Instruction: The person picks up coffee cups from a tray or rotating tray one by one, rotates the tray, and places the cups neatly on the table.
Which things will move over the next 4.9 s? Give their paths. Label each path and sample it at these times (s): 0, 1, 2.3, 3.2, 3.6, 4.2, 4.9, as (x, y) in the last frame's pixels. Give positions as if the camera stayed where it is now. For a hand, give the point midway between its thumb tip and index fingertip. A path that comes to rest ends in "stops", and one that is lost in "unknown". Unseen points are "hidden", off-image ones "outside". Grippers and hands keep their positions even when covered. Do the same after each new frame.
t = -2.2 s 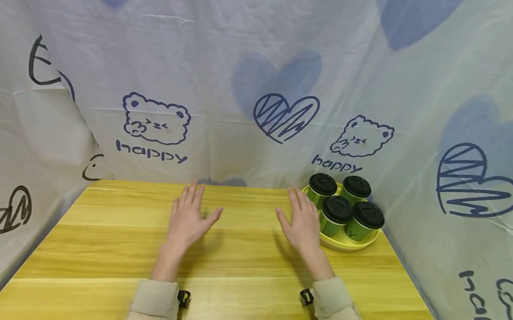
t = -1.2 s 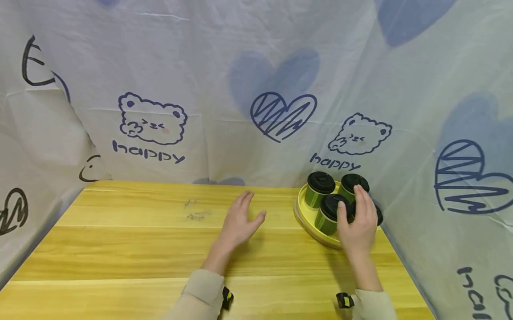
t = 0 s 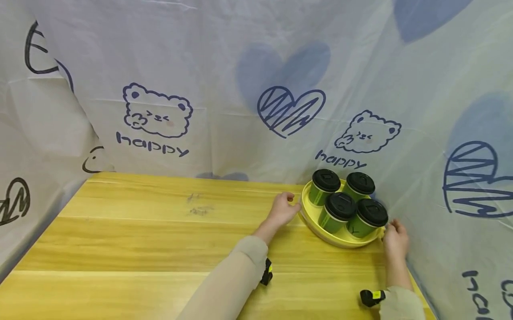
round yellow tray: (342, 216) (341, 216) (287, 212) (239, 211) stops
green coffee cup with black lid: (368, 218) (367, 218) (311, 213) (258, 212) stops
green coffee cup with black lid: (358, 188) (357, 187) (304, 182) (258, 180) stops
green coffee cup with black lid: (337, 212) (336, 212) (279, 209) (224, 209) (220, 210) stops
green coffee cup with black lid: (324, 187) (323, 186) (269, 182) (220, 180) stops
left hand: (294, 198) (301, 202) (249, 204) (200, 203) stops
right hand: (385, 218) (372, 223) (321, 216) (275, 215) (271, 217) (274, 210) (258, 205)

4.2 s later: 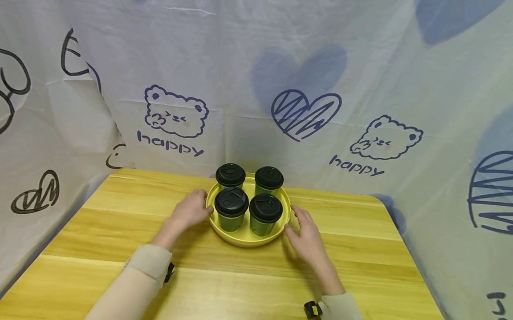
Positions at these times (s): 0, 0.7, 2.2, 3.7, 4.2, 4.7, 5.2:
green coffee cup with black lid: (265, 214) (266, 214) (265, 214) (283, 202) (300, 197) (312, 197) (322, 198)
right hand: (285, 212) (270, 206) (265, 211) (281, 200) (297, 196) (308, 197) (317, 197)

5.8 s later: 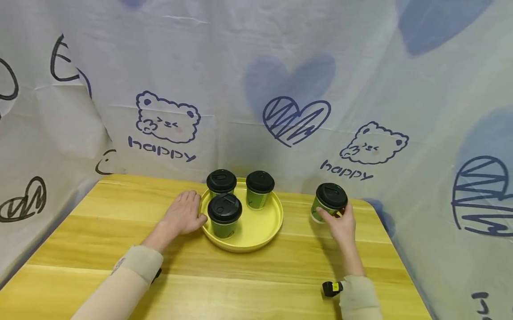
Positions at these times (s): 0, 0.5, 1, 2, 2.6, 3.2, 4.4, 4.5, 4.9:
green coffee cup with black lid: (329, 203) (339, 204) (349, 205) (353, 207) stops
right hand: (324, 201) (335, 203) (344, 202) (349, 205) (357, 198) (351, 187) (293, 194) (290, 196) (280, 202)

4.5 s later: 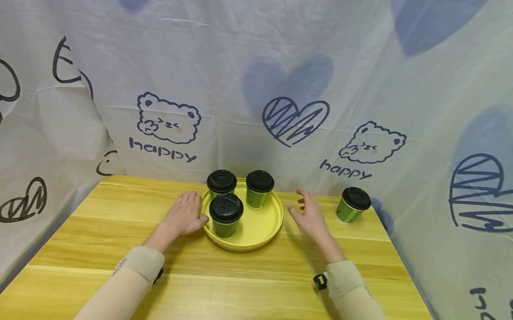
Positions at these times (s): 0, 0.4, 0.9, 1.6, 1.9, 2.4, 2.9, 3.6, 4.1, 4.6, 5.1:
green coffee cup with black lid: (259, 188) (259, 188) (259, 188) (260, 190) (261, 190) (263, 193) (265, 195) (266, 199) stops
green coffee cup with black lid: (226, 215) (226, 215) (226, 215) (224, 214) (223, 212) (221, 210) (219, 207) (217, 204) (217, 202) stops
green coffee cup with black lid: (222, 186) (222, 186) (222, 186) (223, 185) (224, 183) (227, 182) (230, 181) (235, 181) (236, 181) stops
left hand: (204, 206) (204, 206) (204, 206) (201, 201) (201, 204) (202, 206) (203, 201) (206, 195) (204, 195) (202, 201) (203, 203)
right hand: (290, 196) (280, 201) (278, 206) (278, 209) (277, 211) (277, 215) (279, 210) (280, 209) (279, 211) stops

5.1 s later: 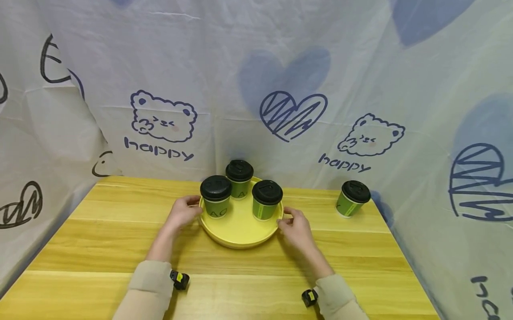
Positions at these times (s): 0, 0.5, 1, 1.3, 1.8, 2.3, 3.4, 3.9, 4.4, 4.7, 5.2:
right hand: (279, 211) (279, 207) (279, 210) (277, 211) (276, 206) (273, 204) (268, 200) stops

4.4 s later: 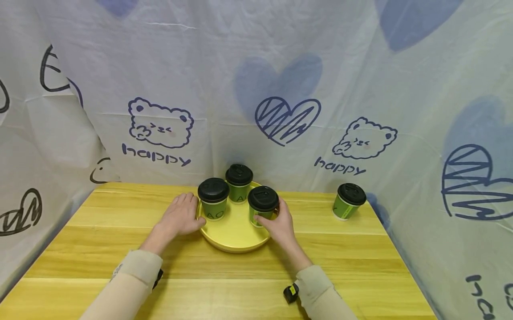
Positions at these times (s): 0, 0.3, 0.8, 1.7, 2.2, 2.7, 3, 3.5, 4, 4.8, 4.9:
green coffee cup with black lid: (262, 205) (262, 205) (265, 204) (275, 201) (285, 201) (292, 202) (297, 201) (303, 200) (309, 199) (315, 197) (316, 197)
right hand: (262, 203) (262, 203) (264, 201) (274, 199) (282, 200) (288, 199) (293, 199) (299, 197) (305, 197) (310, 194) (311, 194)

